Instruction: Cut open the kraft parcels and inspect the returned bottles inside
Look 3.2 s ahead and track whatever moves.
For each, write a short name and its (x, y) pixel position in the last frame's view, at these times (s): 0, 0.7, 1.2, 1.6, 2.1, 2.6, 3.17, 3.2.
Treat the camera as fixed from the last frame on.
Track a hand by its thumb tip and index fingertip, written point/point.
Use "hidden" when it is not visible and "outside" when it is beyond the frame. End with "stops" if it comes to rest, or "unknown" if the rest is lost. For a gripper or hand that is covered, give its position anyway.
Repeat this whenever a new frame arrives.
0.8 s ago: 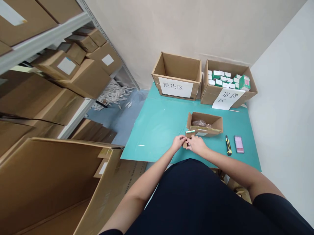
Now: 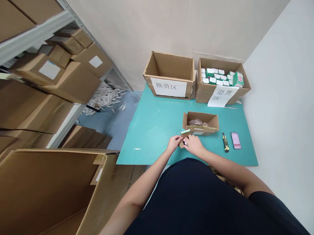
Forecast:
left hand: (184, 137)/(183, 139) (182, 141)/(184, 137) (186, 146)/(187, 141) (186, 148)/(187, 143) (186, 150)/(187, 146) (188, 152)/(184, 140) stops
right hand: (184, 146)/(186, 140) (191, 139)/(190, 135) (192, 143)/(190, 140) (192, 146)/(190, 144) (192, 146)/(191, 146) (191, 148)/(191, 140) (188, 150)/(189, 140) (188, 150)/(189, 140)

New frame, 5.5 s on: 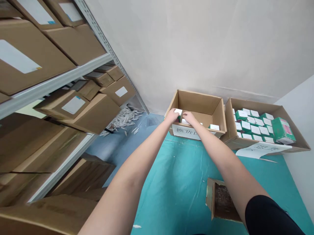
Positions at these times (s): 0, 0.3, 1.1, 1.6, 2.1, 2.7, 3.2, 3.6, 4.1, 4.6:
open kraft box with bubble wrap: (225, 201) (225, 201) (237, 209) outside outside outside hidden hidden hidden hidden
left hand: (180, 113)/(179, 108) (187, 134)/(186, 127) (223, 217)/(217, 201) outside outside outside unknown
right hand: (183, 116)/(180, 115) (221, 137)/(218, 131) (273, 234)/(265, 230) outside outside unknown

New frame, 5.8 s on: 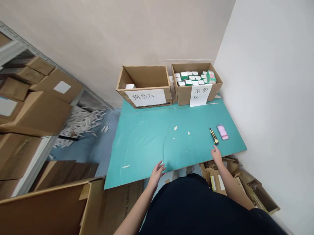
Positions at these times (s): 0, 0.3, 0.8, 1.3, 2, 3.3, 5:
small kraft parcel with white label: hidden hidden hidden hidden hidden outside (111, 205)
left hand: (164, 164)/(162, 161) (168, 163)/(166, 160) (169, 160)/(166, 159) (168, 163)/(165, 162) (141, 192)/(139, 187) outside unknown
right hand: (212, 149)/(212, 145) (218, 140)/(222, 135) (218, 140)/(222, 134) (208, 146)/(207, 141) (178, 159)/(176, 157) outside/(57, 234) (109, 203)/(114, 195)

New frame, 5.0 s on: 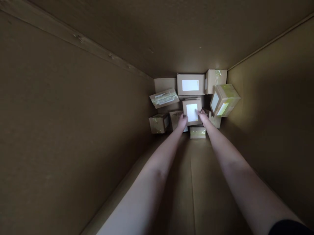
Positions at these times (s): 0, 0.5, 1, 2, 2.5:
small kraft parcel with white label: (192, 112) (192, 121) (246, 227) outside outside
right hand: (196, 110)/(200, 109) (196, 122)/(198, 116) outside/(262, 177) outside outside

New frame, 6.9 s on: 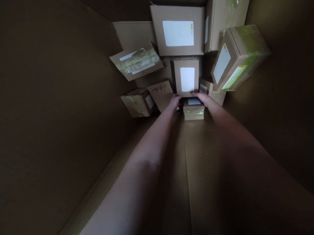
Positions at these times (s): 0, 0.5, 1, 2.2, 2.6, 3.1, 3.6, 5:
kraft parcel with white label: (187, 78) (187, 80) (185, 90) hidden outside outside outside outside
kraft parcel with yellow tape and white label: (238, 59) (238, 59) (238, 59) (238, 59) (238, 59) (238, 59) (238, 59) (234, 53)
left hand: (181, 96)/(180, 94) (176, 92)/(174, 91) (174, 112)/(170, 110) unknown

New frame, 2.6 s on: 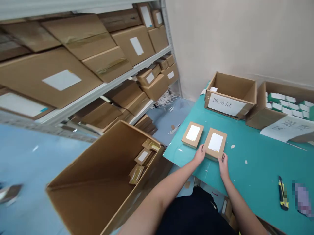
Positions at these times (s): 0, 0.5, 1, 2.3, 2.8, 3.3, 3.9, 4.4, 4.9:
kraft parcel with yellow tape and white label: (155, 147) (155, 147) (155, 147) (152, 144) (153, 147) (138, 154) (134, 180) (158, 207) (210, 204)
left hand: (207, 148)/(207, 144) (196, 167)/(196, 156) (130, 181)/(134, 176) (149, 146)/(150, 146) (148, 150)/(148, 149) unknown
right hand: (219, 156)/(221, 152) (214, 153)/(218, 147) (170, 165)/(173, 156) (151, 145)/(152, 142) (152, 145)/(154, 143) (136, 149)/(140, 150) (143, 176)/(144, 173) (172, 218)/(170, 207) (234, 219)/(226, 205)

